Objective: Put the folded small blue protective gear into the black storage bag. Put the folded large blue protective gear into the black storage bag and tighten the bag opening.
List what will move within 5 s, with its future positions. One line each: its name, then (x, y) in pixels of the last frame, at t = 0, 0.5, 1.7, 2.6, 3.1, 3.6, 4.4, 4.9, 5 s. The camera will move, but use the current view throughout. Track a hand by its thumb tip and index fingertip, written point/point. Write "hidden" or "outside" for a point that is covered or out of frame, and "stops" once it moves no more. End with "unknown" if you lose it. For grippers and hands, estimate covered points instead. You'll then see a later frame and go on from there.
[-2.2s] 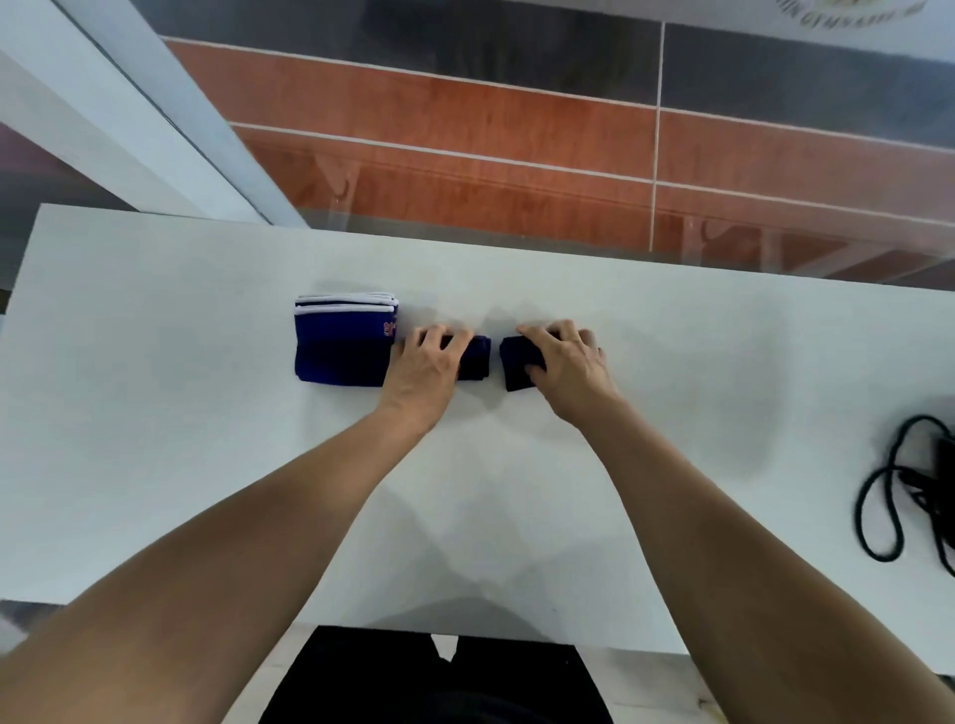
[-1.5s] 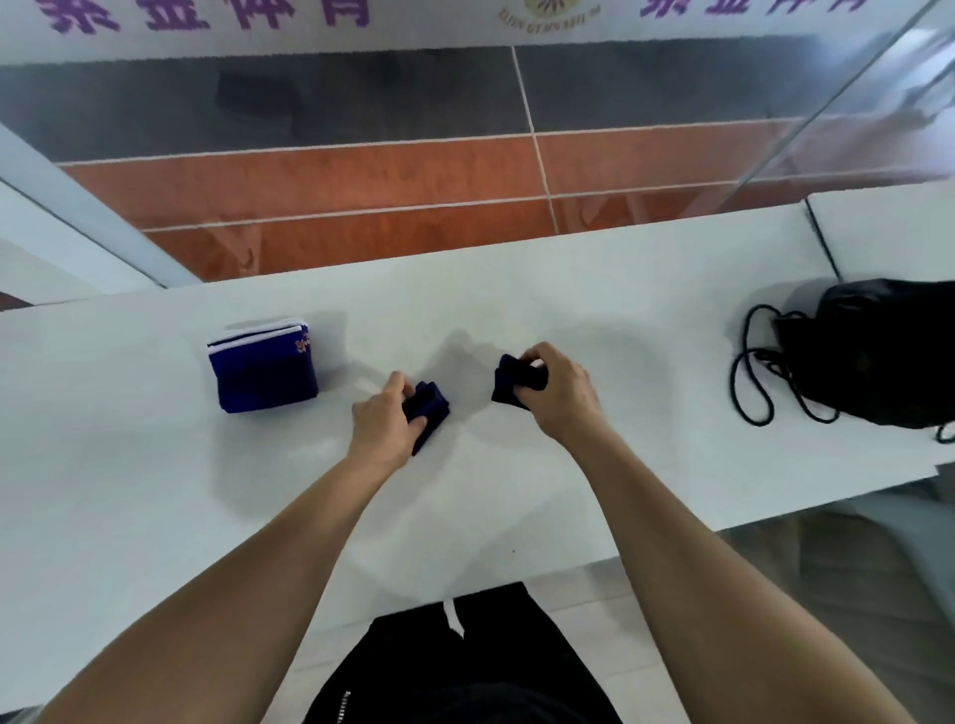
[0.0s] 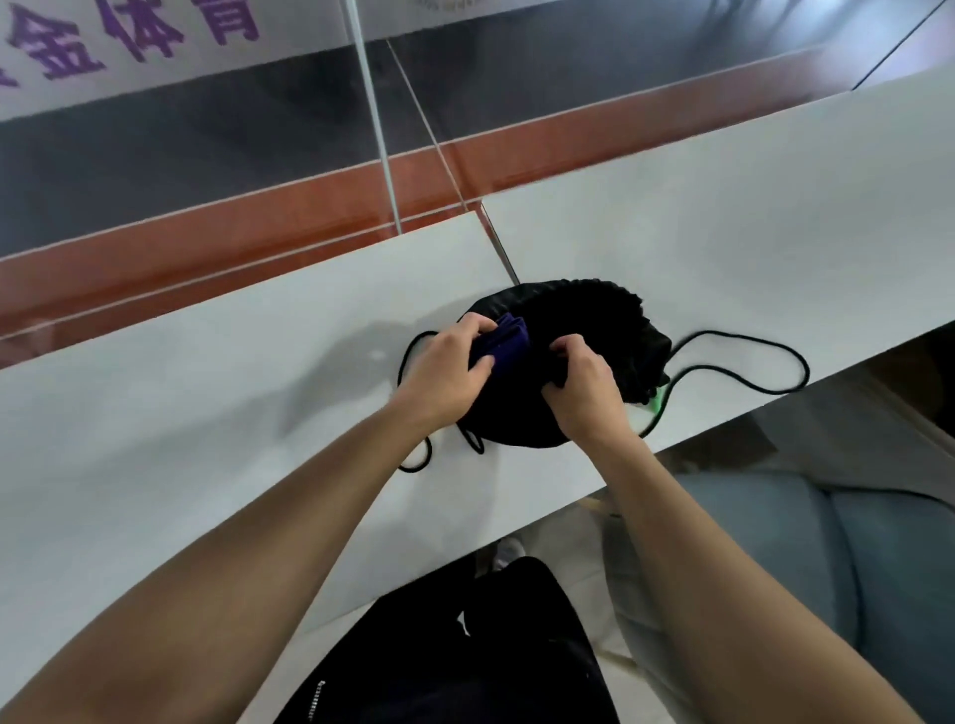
small folded blue protective gear: (497, 343) (517, 334) hidden (496, 338) stops
small folded blue protective gear: (558, 367) (535, 372) hidden (516, 371) stops
large folded blue protective gear with white trim: outside outside outside outside outside outside outside outside (47, 567)
left hand: (491, 357)/(496, 326) (499, 337)/(509, 318) (475, 379)/(471, 350) outside outside outside outside outside outside
right hand: (554, 383)/(549, 351) (542, 380)/(523, 355) (512, 367)/(501, 330) outside outside outside outside outside (24, 587)/(42, 563)

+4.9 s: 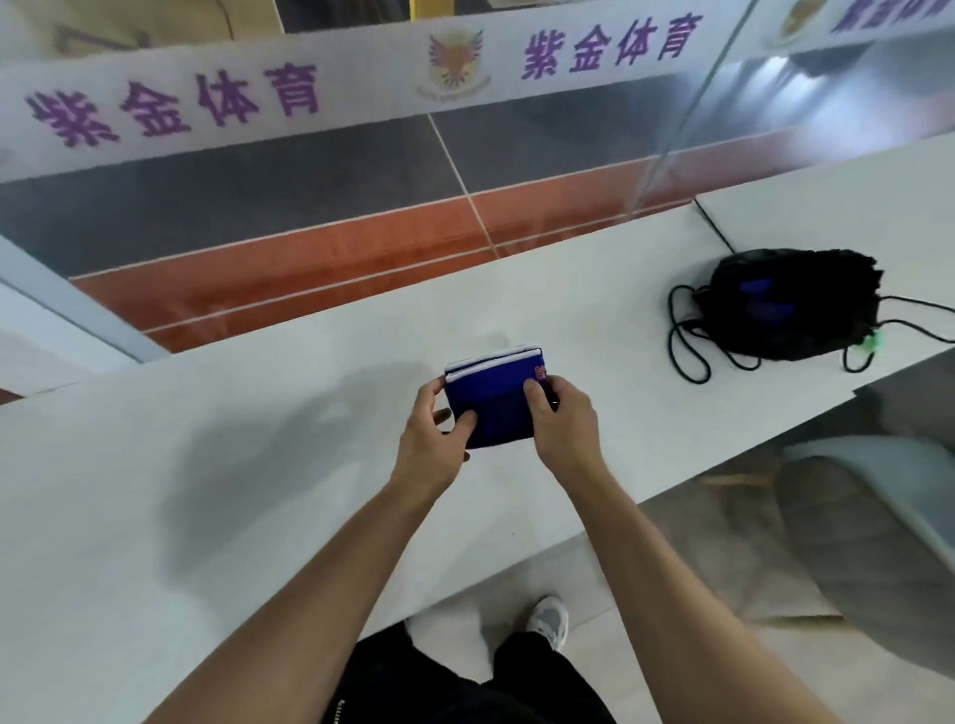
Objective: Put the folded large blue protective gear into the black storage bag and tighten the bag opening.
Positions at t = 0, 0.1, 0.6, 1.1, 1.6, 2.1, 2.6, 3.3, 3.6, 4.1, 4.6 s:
large folded blue protective gear with white trim: (495, 397) (548, 400) (802, 387) (874, 314) (841, 272) (817, 268) (850, 246) (890, 242) (890, 242) (890, 242) hidden
black drawstring storage bag: (788, 305) (788, 305) (788, 305) (788, 305) (788, 305) (788, 305) (795, 285) (804, 290) (836, 277) (815, 293) (894, 253)
left hand: (468, 409)/(448, 376) (532, 412)/(511, 375) (776, 396)/(762, 355) (850, 326)/(825, 294) (792, 293)/(779, 265) (767, 300)/(758, 293) (804, 290)/(793, 284) (896, 316)/(873, 327) (863, 290)/(848, 271) (775, 273)/(753, 279) (820, 198)/(802, 229)
right hand: (535, 380)/(525, 390) (602, 383)/(590, 377) (845, 380)/(830, 362) (899, 305)/(891, 290) (835, 287)/(825, 279) (819, 271)/(803, 268) (837, 278)/(841, 254) (830, 301)/(801, 302) (883, 248)/(876, 239) (886, 251)/(879, 270) outside

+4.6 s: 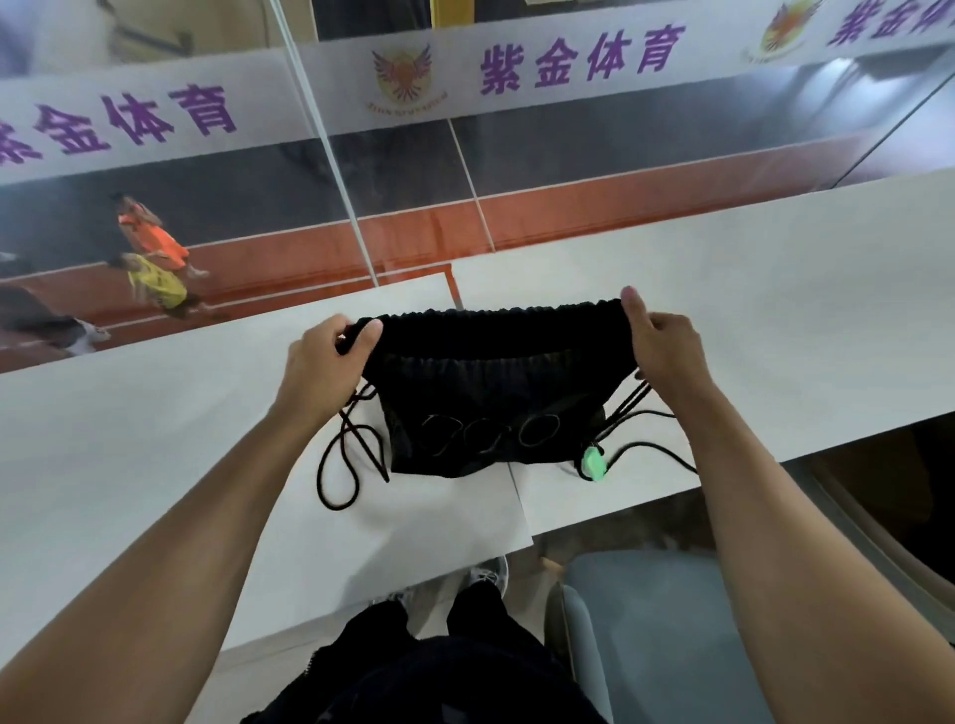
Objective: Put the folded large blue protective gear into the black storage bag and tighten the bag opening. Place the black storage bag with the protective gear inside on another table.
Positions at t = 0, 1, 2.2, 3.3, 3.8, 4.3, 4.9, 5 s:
black drawstring storage bag: (495, 391) (491, 396) (476, 385) outside hidden hidden hidden hidden
left hand: (371, 320)/(353, 358) (416, 344)/(425, 345) (413, 393)/(422, 371) outside unknown
right hand: (629, 290)/(644, 347) (541, 328)/(536, 324) (527, 358)/(521, 343) outside unknown

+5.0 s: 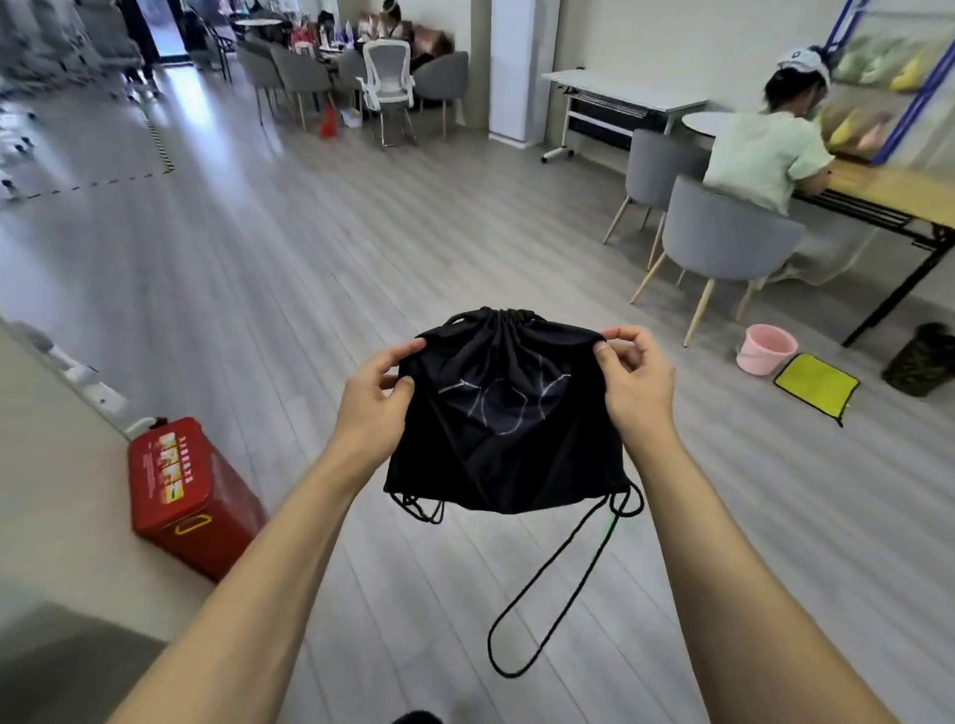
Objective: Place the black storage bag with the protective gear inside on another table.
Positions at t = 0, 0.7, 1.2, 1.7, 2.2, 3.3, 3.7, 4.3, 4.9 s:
black drawstring storage bag: (506, 413) (500, 166) (511, 103) (511, 79) (512, 61) (532, 35) (545, 18) outside (582, 46)
left hand: (406, 382)/(427, 343) (458, 147)/(471, 121) (481, 95)/(490, 75) (486, 72)/(494, 56) (490, 56)/(498, 45) (519, 29)/(524, 21) (533, 13)/(538, 5) outside (578, 39)/(582, 37)
right hand: (599, 349)/(600, 341) (550, 140)/(550, 132) (545, 89)/(543, 85) (538, 65)/(536, 61) (533, 54)/(532, 50) (548, 29)/(547, 27) (560, 8)/(559, 5) outside (600, 42)/(600, 40)

